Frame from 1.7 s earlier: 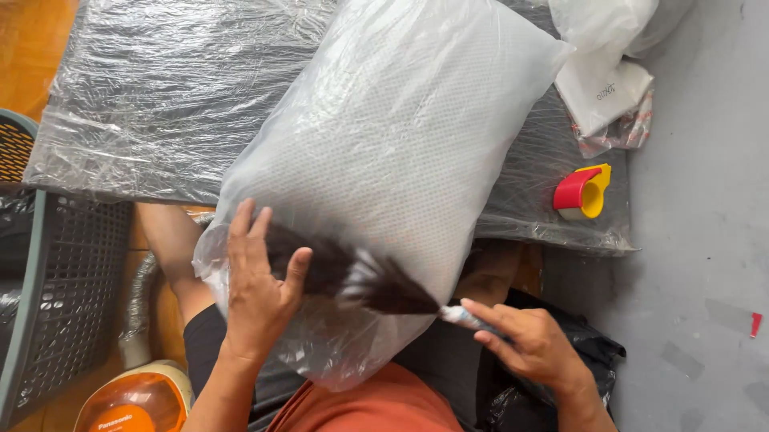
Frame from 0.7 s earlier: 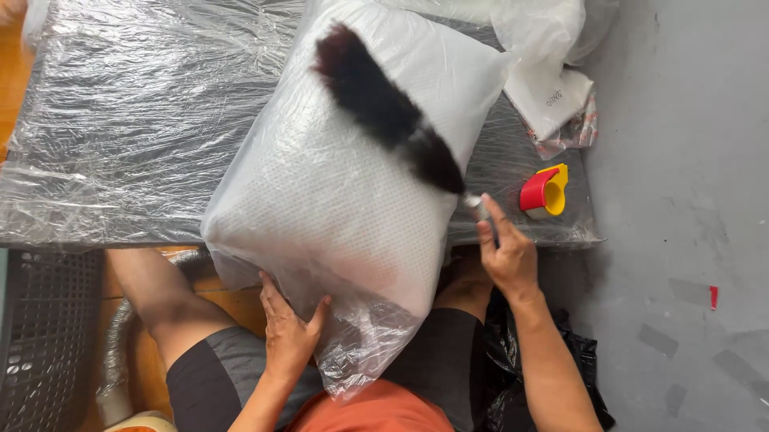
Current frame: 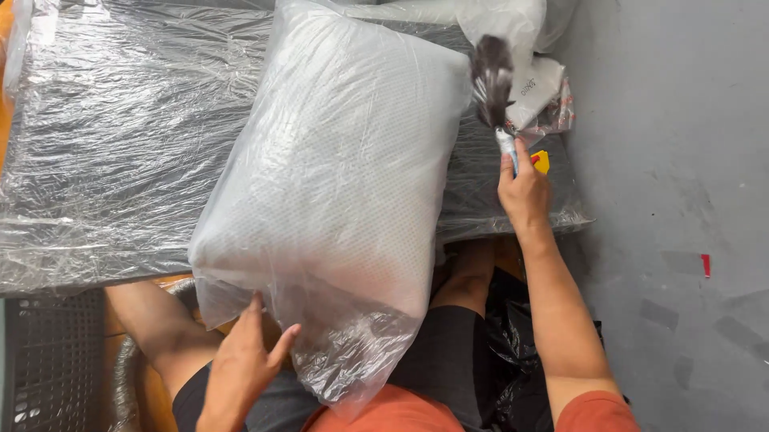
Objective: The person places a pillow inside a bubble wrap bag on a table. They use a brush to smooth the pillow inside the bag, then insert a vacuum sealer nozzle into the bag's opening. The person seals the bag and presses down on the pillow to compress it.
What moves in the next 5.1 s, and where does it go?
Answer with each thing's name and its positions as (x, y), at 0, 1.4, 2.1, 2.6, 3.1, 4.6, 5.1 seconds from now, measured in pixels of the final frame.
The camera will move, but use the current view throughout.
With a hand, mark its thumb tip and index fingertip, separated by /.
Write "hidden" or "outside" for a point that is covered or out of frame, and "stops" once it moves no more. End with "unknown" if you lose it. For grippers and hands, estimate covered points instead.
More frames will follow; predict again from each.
white pillow in clear plastic bag: (336, 168) (345, 184) (354, 158) (357, 167) (354, 172) (361, 159) (361, 163)
dark feather duster with blue handle: (495, 96) (468, 161) stops
left hand: (296, 332)/(256, 294) (265, 287)/(258, 293) (277, 241)/(265, 248) (335, 326)/(331, 316) (299, 330)/(297, 299) (305, 260)/(264, 257) (306, 270)/(281, 263)
right hand: (506, 156)/(516, 139) (417, 292)/(445, 254) (462, 221)/(461, 212) (412, 291)/(412, 280) (397, 327)/(404, 306) (340, 370)/(339, 322) (330, 352)/(323, 303)

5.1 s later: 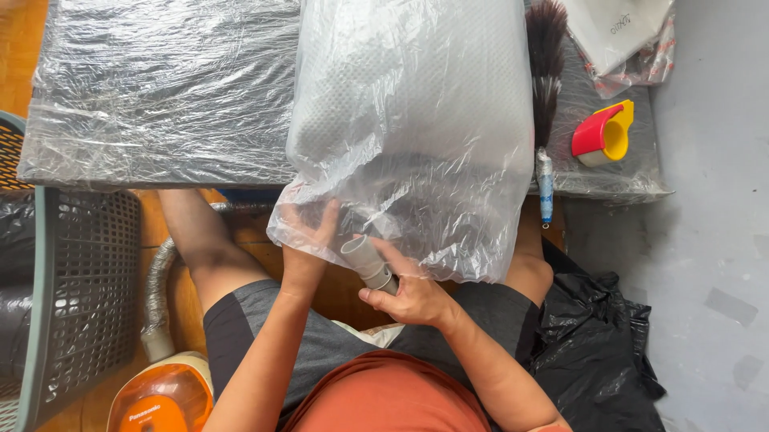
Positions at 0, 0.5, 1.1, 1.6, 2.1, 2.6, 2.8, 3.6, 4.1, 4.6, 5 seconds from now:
grey vacuum hose nozzle: (373, 266) (395, 255) (400, 271) (398, 270) (373, 267) (371, 249) (374, 249) (374, 241) (377, 246) stops
left hand: (340, 199)/(314, 189) (328, 201)/(323, 210) (352, 204)/(323, 201) (340, 200)/(316, 197) (331, 210)/(306, 199) (337, 212)/(332, 200) (323, 211)/(331, 207) (348, 222)/(342, 210) (367, 239)/(336, 210) (373, 233)/(337, 201) (376, 221)/(350, 211)
right hand: (358, 290)/(355, 239) (381, 270)/(397, 225) (378, 298)/(388, 255) (379, 293)/(390, 252) (382, 280)/(369, 232) (378, 233)/(350, 273) (372, 239)/(360, 200) (369, 220)/(373, 190) (366, 208)/(382, 200) (386, 216)/(395, 212) (383, 236)/(390, 233)

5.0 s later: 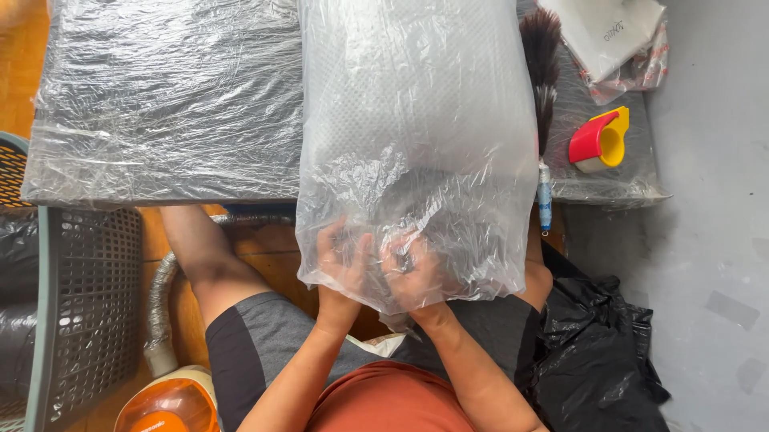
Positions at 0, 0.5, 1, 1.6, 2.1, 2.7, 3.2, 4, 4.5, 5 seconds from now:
white pillow in clear plastic bag: (418, 102) (421, 95) (420, 96) (420, 96) (429, 91) (438, 90) (435, 95) (434, 95) (429, 102) (426, 99)
grey vacuum hose nozzle: (382, 262) (382, 261) (386, 257) (382, 254) (378, 253) (377, 248) (373, 250) (375, 232) stops
left hand: (377, 234)/(351, 223) (373, 225)/(350, 229) (362, 218)/(349, 232) (368, 234)/(353, 227) (379, 303)/(360, 258) (404, 199)/(350, 186) (380, 209)/(369, 201) (406, 239)/(383, 223) (394, 248)/(378, 225) (392, 247)/(377, 224)
right hand: (384, 247)/(392, 244) (391, 236)/(393, 250) (405, 230)/(391, 241) (373, 210)/(360, 226) (365, 233)/(365, 240) (377, 206)/(352, 214) (379, 199)/(366, 198) (392, 196)/(397, 190) (430, 255)/(434, 245) (412, 250)/(424, 225)

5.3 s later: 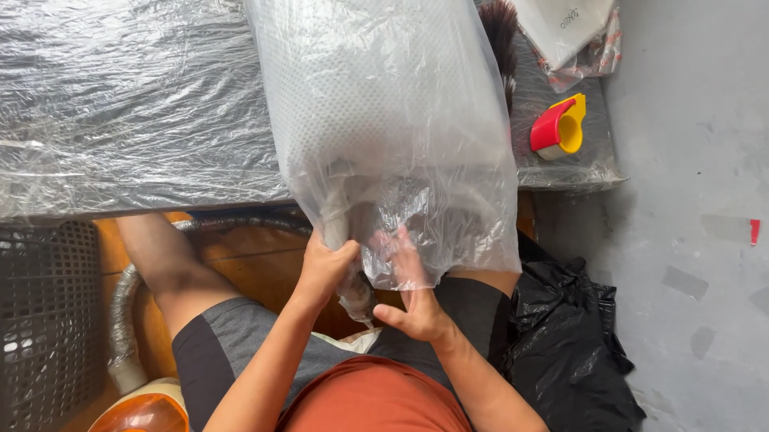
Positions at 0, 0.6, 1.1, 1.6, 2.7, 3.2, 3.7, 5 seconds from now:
white pillow in clear plastic bag: (384, 90) (384, 92) (381, 91) (375, 94) (378, 96) (378, 100) (375, 98) (372, 72)
grey vacuum hose nozzle: (335, 228) (342, 238) (341, 235) (338, 236) (340, 237) (343, 240) (354, 239) (362, 241)
left hand: (360, 244)/(344, 220) (384, 226)/(364, 221) (377, 233)/(357, 225) (370, 234)/(361, 235) (370, 233)/(363, 236) (375, 235)/(358, 227) (412, 220)/(373, 209) (383, 227)/(363, 204)
right hand: (365, 314)/(401, 228) (345, 249)/(351, 242) (452, 225)/(478, 203) (443, 206)/(459, 180) (386, 214)/(396, 184) (438, 234)/(412, 234) (372, 247)/(378, 246) (390, 208)/(388, 203)

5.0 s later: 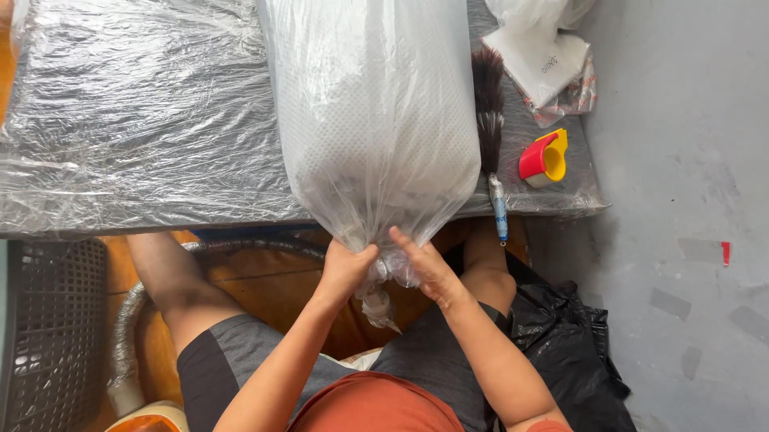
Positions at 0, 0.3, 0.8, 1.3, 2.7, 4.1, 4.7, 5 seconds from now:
white pillow in clear plastic bag: (375, 108) (375, 100) (375, 92) (375, 92) (357, 144) (379, 111) (382, 118) (382, 119)
grey vacuum hose nozzle: (363, 258) (367, 255) (373, 252) (366, 252) (371, 262) (362, 297) (367, 301) (362, 295)
left hand: (383, 245)/(364, 224) (384, 239)/(363, 224) (385, 230)/(365, 226) (366, 251)/(338, 232) outside unknown
right hand: (390, 227)/(388, 224) (363, 226)/(367, 224) (350, 229)/(352, 227) (341, 215)/(349, 204) (356, 211)/(366, 214) (342, 259)/(350, 267) (343, 269)/(350, 270) (340, 270)/(346, 274)

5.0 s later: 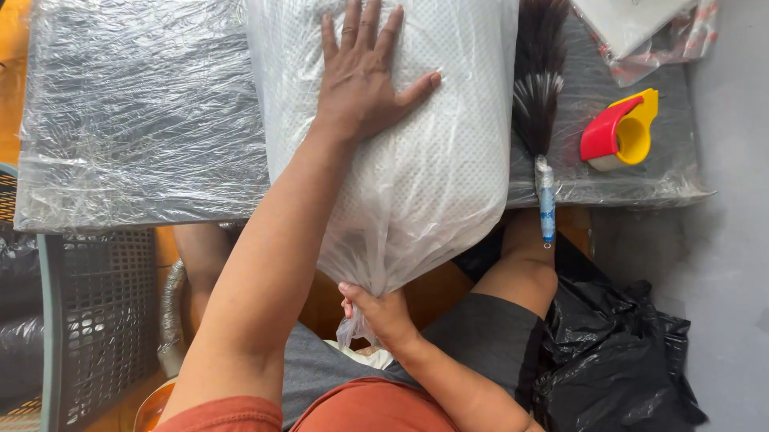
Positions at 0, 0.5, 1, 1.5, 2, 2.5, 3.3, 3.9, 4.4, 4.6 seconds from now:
left hand: (440, 76)/(400, 5) (434, 86)/(396, 13) (429, 91)/(393, 22) (428, 95)/(392, 30) (427, 97)/(392, 36) (426, 100)/(391, 39) (425, 101)/(392, 42) stops
right hand: (343, 285)/(349, 289) (343, 288)/(340, 304) (341, 289)/(346, 299) stops

